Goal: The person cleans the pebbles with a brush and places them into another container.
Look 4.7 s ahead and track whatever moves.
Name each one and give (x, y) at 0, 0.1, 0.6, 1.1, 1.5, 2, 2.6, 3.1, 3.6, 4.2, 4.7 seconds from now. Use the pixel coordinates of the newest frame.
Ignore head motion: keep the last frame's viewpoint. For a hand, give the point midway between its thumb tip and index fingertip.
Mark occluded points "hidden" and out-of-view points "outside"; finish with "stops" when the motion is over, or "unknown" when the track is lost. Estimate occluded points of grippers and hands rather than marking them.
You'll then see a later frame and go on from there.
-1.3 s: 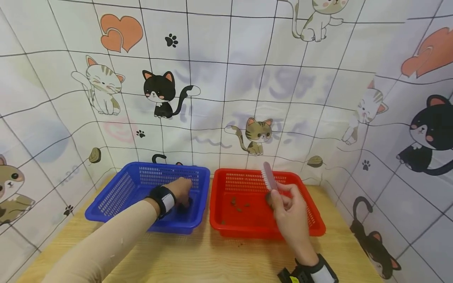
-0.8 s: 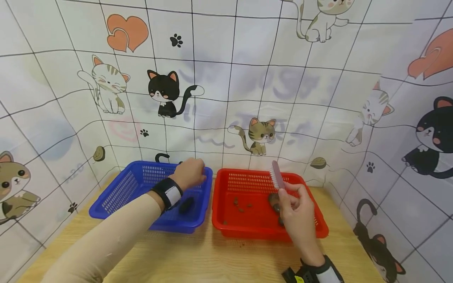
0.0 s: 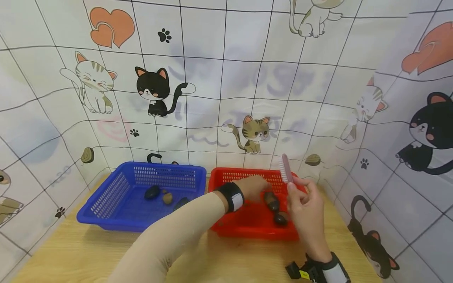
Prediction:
pink cleaning brush: (290, 175) (291, 175) (291, 174) (292, 174) (293, 174) (294, 173) (290, 175) (270, 182) (253, 194) (250, 194) (247, 196)
large flat dark gray pebble: (272, 201) (272, 201) (274, 205) (274, 204) (274, 203) (264, 195) (244, 177) (234, 186) (237, 192) (237, 196) (234, 196)
left hand: (269, 200) (275, 205) (281, 205) (275, 206) (273, 207) (264, 202) (251, 180) (239, 175) (242, 183) stops
right hand: (293, 182) (294, 182) (294, 182) (295, 182) (296, 181) (297, 181) (294, 182) (274, 190) (256, 199) (252, 201) (250, 203)

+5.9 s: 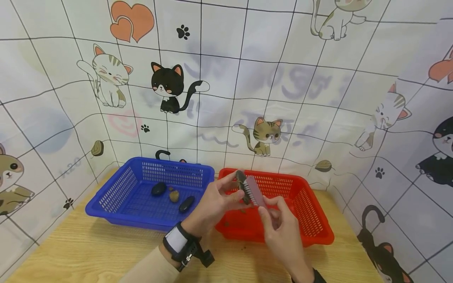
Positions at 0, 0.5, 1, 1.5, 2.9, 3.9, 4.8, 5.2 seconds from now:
pink cleaning brush: (259, 198) (262, 197) (262, 197) (260, 198) (262, 198) (263, 195) (264, 197) (268, 196)
large flat dark gray pebble: (243, 187) (245, 188) (248, 194) (248, 196) (246, 190) (251, 196) (246, 192) (243, 188)
right hand: (262, 206) (264, 205) (264, 204) (261, 207) (265, 203) (266, 204) (268, 208) (271, 205)

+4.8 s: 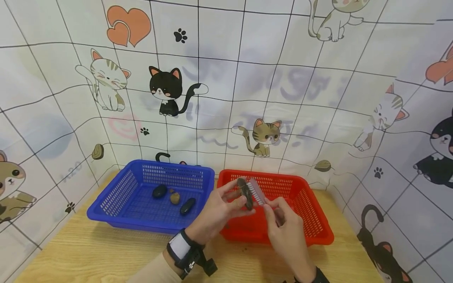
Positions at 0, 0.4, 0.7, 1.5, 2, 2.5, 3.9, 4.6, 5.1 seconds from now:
pink cleaning brush: (263, 199) (267, 197) (273, 194) (277, 193) (276, 193) (275, 193) (263, 199) (258, 196) (256, 198)
right hand: (267, 209) (271, 206) (274, 203) (278, 199) (279, 199) (277, 200) (264, 205) (261, 205) (258, 209)

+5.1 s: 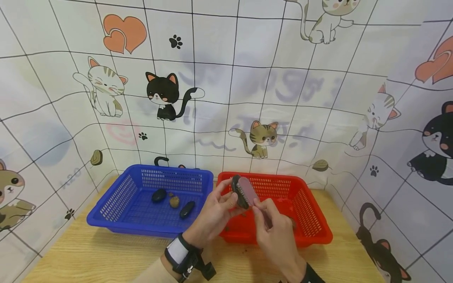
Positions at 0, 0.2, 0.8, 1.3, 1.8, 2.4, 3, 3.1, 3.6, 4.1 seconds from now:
right hand: (256, 210) (255, 206) (253, 209) (254, 209) (254, 200) (255, 200) (257, 199) (257, 200) (254, 198) (253, 203)

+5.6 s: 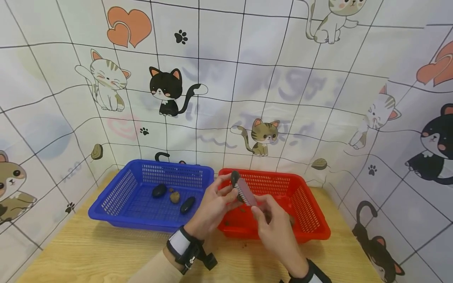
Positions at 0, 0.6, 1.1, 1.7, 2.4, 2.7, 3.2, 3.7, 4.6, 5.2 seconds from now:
pink cleaning brush: (252, 201) (253, 201) (253, 186) (250, 196) (252, 199) (252, 189) (255, 201) (257, 186) (257, 187) (268, 186)
large flat dark gray pebble: (236, 186) (236, 185) (241, 189) (236, 185) (236, 187) (242, 191) (239, 186) (246, 190) (245, 192) (241, 188)
right hand: (254, 202) (253, 203) (256, 192) (251, 199) (254, 202) (255, 193) (257, 204) (259, 191) (259, 193) (271, 191)

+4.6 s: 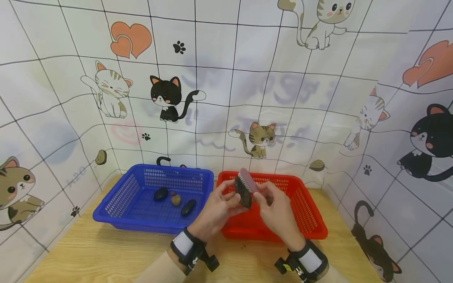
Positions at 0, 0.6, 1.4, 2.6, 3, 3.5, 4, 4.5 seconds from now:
pink cleaning brush: (254, 188) (265, 187) (265, 193) (269, 194) (272, 194) (277, 192) (281, 190) (286, 188)
large flat dark gray pebble: (243, 193) (238, 189) (239, 188) (181, 176) (172, 192) (158, 210) (159, 211) hidden
left hand: (242, 187) (240, 184) (243, 184) (189, 180) (178, 195) (167, 208) (173, 195) (231, 190)
right hand: (256, 193) (267, 191) (269, 197) (272, 198) (274, 198) (279, 197) (284, 194) (289, 193)

